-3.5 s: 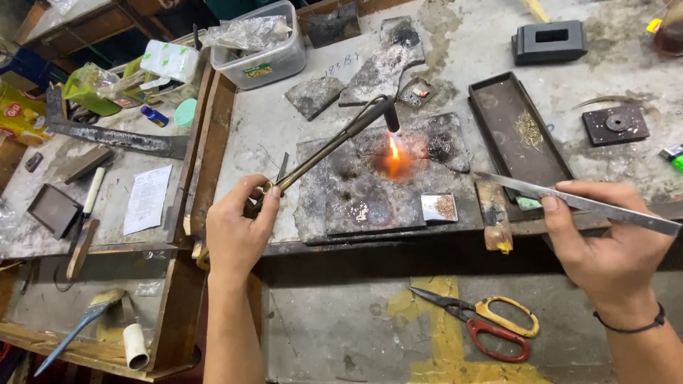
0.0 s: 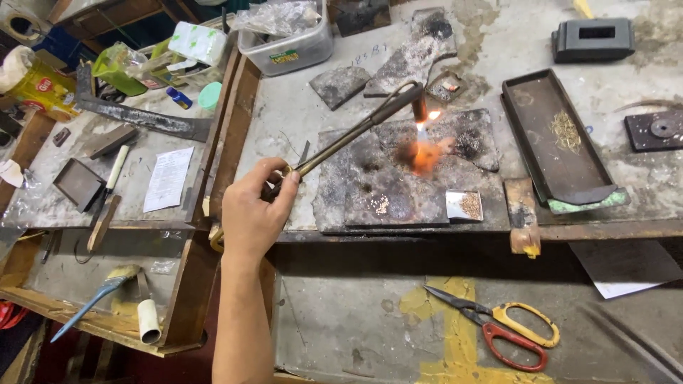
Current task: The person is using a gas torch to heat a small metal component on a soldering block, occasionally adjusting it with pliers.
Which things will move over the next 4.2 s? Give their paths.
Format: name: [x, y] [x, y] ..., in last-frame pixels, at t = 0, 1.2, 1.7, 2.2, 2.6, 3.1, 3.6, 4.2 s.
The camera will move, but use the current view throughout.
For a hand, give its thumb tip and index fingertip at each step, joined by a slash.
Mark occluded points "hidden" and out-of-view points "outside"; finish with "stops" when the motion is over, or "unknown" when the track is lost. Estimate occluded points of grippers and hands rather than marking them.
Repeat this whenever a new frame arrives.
long metal tweezers: [638, 343] [499, 300] [519, 285] [522, 291] [521, 294] stops
right hand: [604, 353]/[619, 353] [456, 318]/[446, 299] [478, 295]/[468, 278] [479, 304]/[467, 286] [477, 308]/[468, 292] [479, 306]/[464, 289] [478, 313]/[466, 293] [477, 316]/[463, 291]

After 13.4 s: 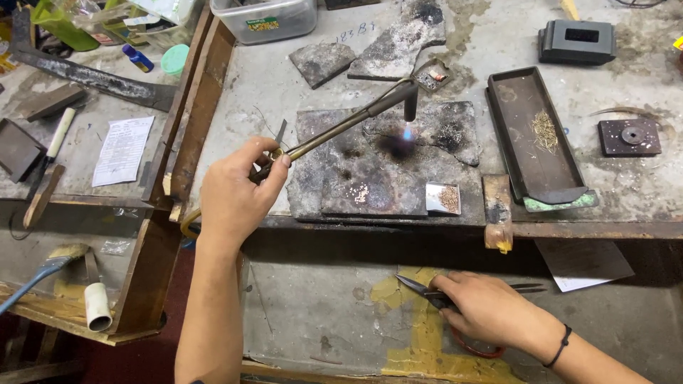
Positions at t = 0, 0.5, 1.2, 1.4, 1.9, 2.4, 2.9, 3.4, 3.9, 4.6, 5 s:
brass gas torch: [331, 131] [321, 139] [313, 131] [312, 127] [311, 123] [310, 125] [312, 124] stops
left hand: [284, 157]/[279, 154] [275, 162]/[269, 160] [269, 156]/[264, 155] [266, 155]/[261, 153] [266, 152]/[261, 151] [265, 155]/[260, 153] [267, 153]/[263, 152] stops

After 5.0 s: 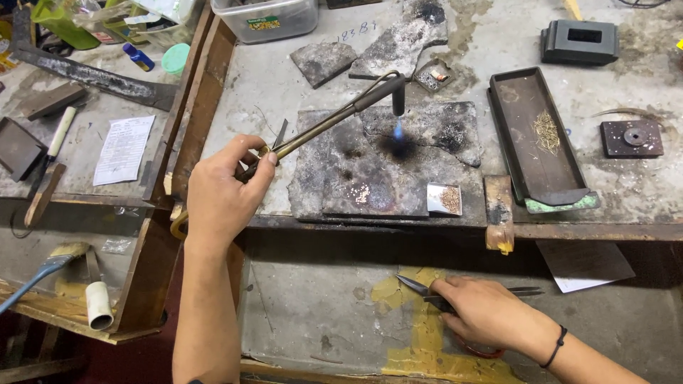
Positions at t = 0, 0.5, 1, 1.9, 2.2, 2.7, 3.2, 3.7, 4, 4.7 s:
brass gas torch: [317, 127] [317, 128] [317, 129] [313, 127] [312, 126] [310, 126] [309, 126] [300, 121] [299, 122] [313, 121]
left hand: [271, 156]/[266, 152] [272, 157]/[266, 155] [270, 156]/[266, 154] [265, 157]/[262, 152] [263, 157]/[261, 152] [261, 157]/[259, 152] [260, 157]/[258, 151] [249, 155]/[248, 148] [250, 155]/[248, 148] [264, 153]/[264, 148]

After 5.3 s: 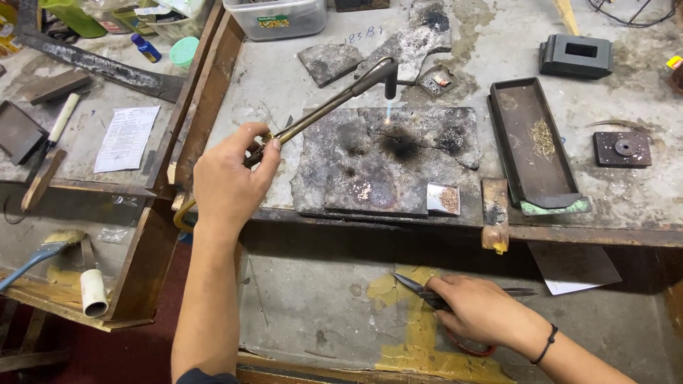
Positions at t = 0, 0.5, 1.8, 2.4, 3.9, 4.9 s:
brass gas torch: [316, 113] [319, 110] [333, 110] [323, 103] [329, 113] [334, 116]
left hand: [273, 141]/[270, 134] [277, 139]/[273, 134] [288, 141]/[285, 137] [274, 139]/[272, 130] [284, 142]/[281, 140] [288, 144]/[284, 138]

